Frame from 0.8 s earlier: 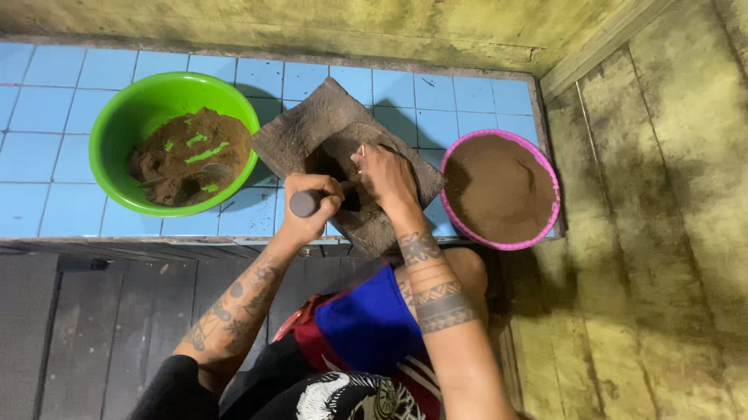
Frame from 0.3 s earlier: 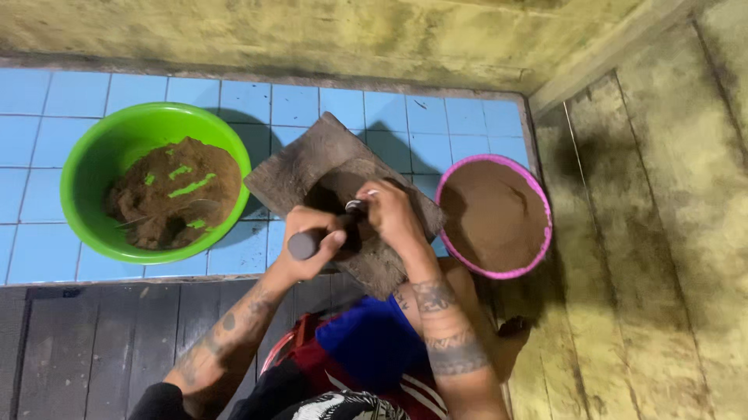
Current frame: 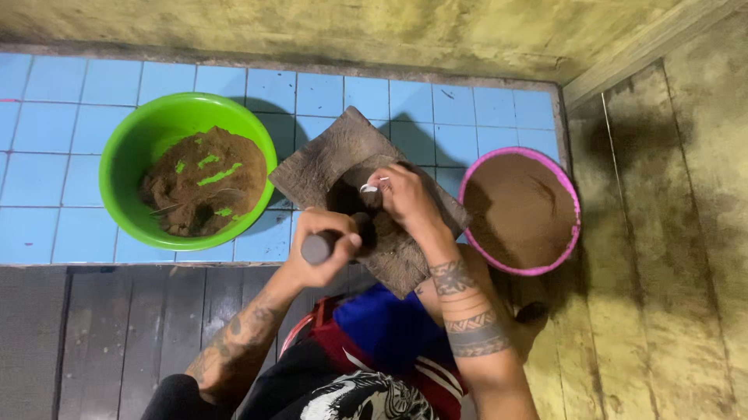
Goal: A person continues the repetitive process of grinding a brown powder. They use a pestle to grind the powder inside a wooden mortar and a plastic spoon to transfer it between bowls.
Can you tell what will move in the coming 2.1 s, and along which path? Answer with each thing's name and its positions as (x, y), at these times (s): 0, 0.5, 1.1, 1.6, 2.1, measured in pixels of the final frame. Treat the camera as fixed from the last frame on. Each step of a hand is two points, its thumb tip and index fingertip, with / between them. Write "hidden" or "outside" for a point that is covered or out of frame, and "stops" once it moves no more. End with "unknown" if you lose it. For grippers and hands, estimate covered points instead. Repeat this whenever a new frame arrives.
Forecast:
dark wooden pestle: (335, 237) (336, 223) (338, 220) (359, 220) (349, 230)
white plastic spoon: (370, 188) (382, 201) (371, 191) (372, 186) (378, 201)
left hand: (361, 234)/(346, 258) (359, 220)/(344, 239) (362, 222)/(345, 240) (389, 226)/(363, 243) (370, 238)/(351, 264)
right hand: (380, 181)/(373, 186) (394, 202)/(385, 203) (387, 192)/(370, 190) (378, 183)/(372, 187) (383, 192)/(371, 199)

